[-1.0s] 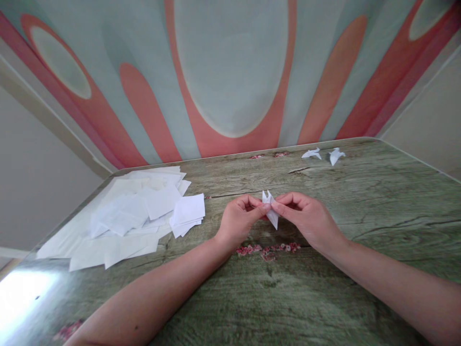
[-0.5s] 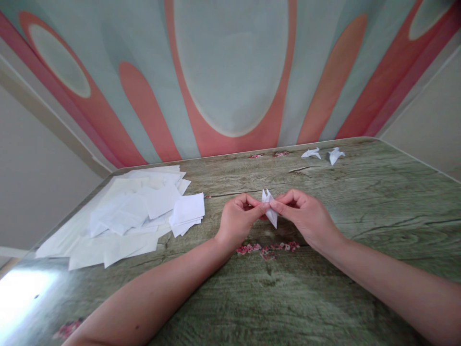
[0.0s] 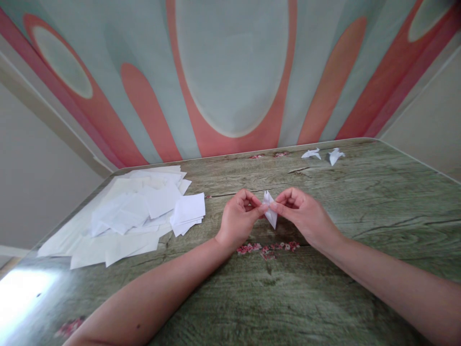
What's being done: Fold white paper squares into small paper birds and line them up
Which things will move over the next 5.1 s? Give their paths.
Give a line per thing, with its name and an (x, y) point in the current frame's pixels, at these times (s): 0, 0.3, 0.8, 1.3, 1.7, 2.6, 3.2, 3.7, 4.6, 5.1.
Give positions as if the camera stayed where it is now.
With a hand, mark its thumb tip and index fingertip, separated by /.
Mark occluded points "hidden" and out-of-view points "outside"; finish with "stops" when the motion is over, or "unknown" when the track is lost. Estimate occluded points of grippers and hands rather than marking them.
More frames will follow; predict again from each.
folded white origami paper: (270, 210) (275, 220) (267, 203) (261, 204) (264, 217) (267, 200) (268, 197) (268, 197) (269, 197) (274, 207)
left hand: (270, 207)/(258, 206) (276, 218)/(270, 210) (270, 206)/(263, 209) (267, 202)/(257, 197) (267, 205)/(262, 203) (267, 203)/(263, 205) (274, 208)/(265, 207) (271, 207)/(263, 209) (273, 205)/(265, 210) (278, 213)/(275, 217)
right hand: (272, 205)/(276, 203) (271, 207)/(270, 211) (269, 209)/(267, 210) (276, 212)/(266, 210) (273, 216)/(262, 214) (271, 204)/(268, 204) (273, 205)/(272, 205) (274, 204)/(273, 206) (273, 205)/(271, 197) (273, 206)/(272, 210)

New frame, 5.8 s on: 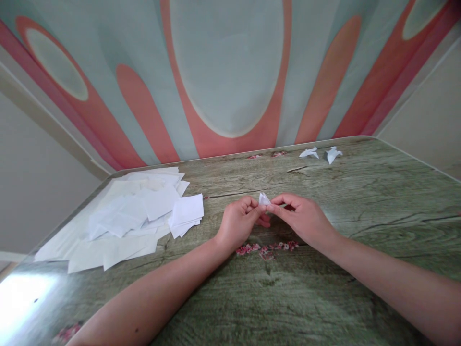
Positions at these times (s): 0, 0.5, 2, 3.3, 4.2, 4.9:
folded white origami paper: (264, 201) (266, 196) (261, 224) (259, 211) (263, 209) (262, 205)
left hand: (269, 206)/(263, 213) (264, 203)/(261, 196) (262, 224)/(261, 222) (266, 208)/(260, 210) (266, 207)/(264, 209) (268, 206)/(268, 212)
right hand: (269, 207)/(268, 211) (272, 205)/(270, 209) (265, 224)/(269, 223) (266, 212)/(267, 217) (272, 207)/(269, 209) (273, 206)/(272, 210)

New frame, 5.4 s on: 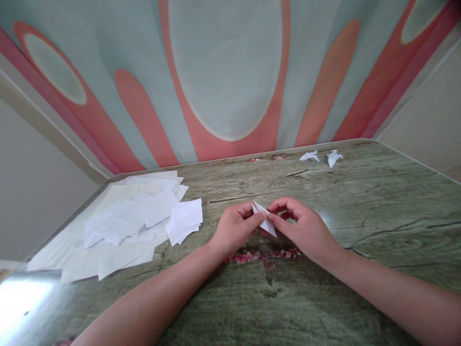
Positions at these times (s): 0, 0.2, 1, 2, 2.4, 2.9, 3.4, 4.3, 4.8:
folded white origami paper: (264, 219) (263, 216) (257, 225) (259, 217) stops
left hand: (268, 213)/(267, 223) (267, 211)/(264, 219) (256, 226)/(258, 222) (256, 226)/(253, 231) (251, 228)/(251, 234) (257, 229)/(253, 234) (254, 228)/(253, 231) (256, 223)/(255, 226) (255, 220)/(252, 223)
right hand: (271, 216)/(271, 213) (269, 216)/(269, 212) (268, 226)/(262, 224) (265, 223)/(264, 227) (269, 225)/(267, 230) (266, 224)/(268, 233) (262, 224)/(262, 227) (263, 220)/(264, 225) (264, 218)/(266, 223)

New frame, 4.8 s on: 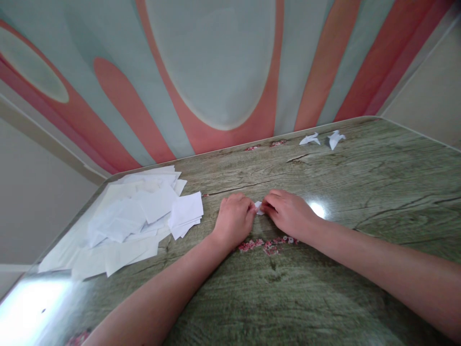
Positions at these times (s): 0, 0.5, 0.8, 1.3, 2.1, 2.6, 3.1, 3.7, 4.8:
folded white origami paper: (259, 208) (260, 207) (260, 208) (259, 197) (262, 209) stops
left hand: (255, 208)/(252, 212) (256, 209)/(252, 211) (256, 210)/(265, 201) (268, 202)/(264, 201) (261, 217)/(258, 223) (263, 214)/(262, 219) (263, 215)/(259, 216) stops
right hand: (264, 206)/(267, 211) (266, 206)/(271, 208) (268, 203)/(272, 204) (269, 200)/(269, 198) (270, 217)/(271, 221) (271, 214)/(273, 219) (269, 209)/(272, 215) stops

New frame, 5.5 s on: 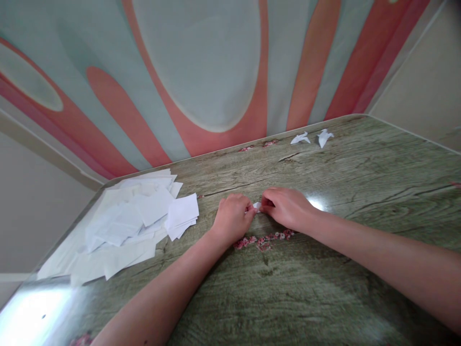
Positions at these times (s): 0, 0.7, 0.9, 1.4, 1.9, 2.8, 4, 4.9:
left hand: (256, 209)/(251, 212) (246, 210)/(256, 211) (255, 216)/(260, 211) (251, 213)/(256, 216) (253, 212)/(254, 215) stops

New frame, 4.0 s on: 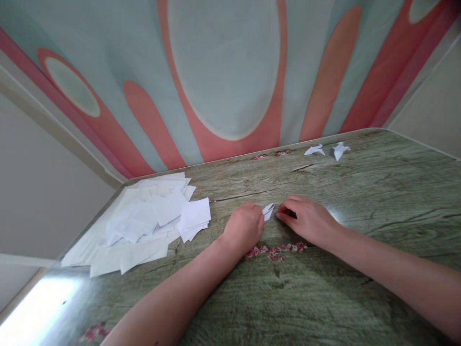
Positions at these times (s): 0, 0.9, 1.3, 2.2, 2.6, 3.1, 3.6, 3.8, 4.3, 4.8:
folded white origami paper: (267, 211) (264, 216) (267, 222) (265, 220) (265, 219) (268, 220) (269, 215) (267, 215) (273, 208) (273, 213)
left hand: (262, 216)/(260, 221) (265, 218)/(266, 212) (268, 226)/(263, 231) (265, 221)/(265, 225) (265, 221)/(264, 222) (265, 222)/(267, 221) (265, 222)/(268, 217) (263, 220)/(267, 216) (274, 214)/(269, 215) (273, 215)/(271, 217)
right hand: (278, 213)/(281, 217) (275, 220)/(270, 219) (274, 223)/(273, 226) (272, 218)/(274, 223) (271, 219)/(274, 222) (274, 218)/(272, 218) (273, 221)/(274, 220) (271, 221)/(271, 219) (271, 214)/(278, 216) (273, 213)/(281, 221)

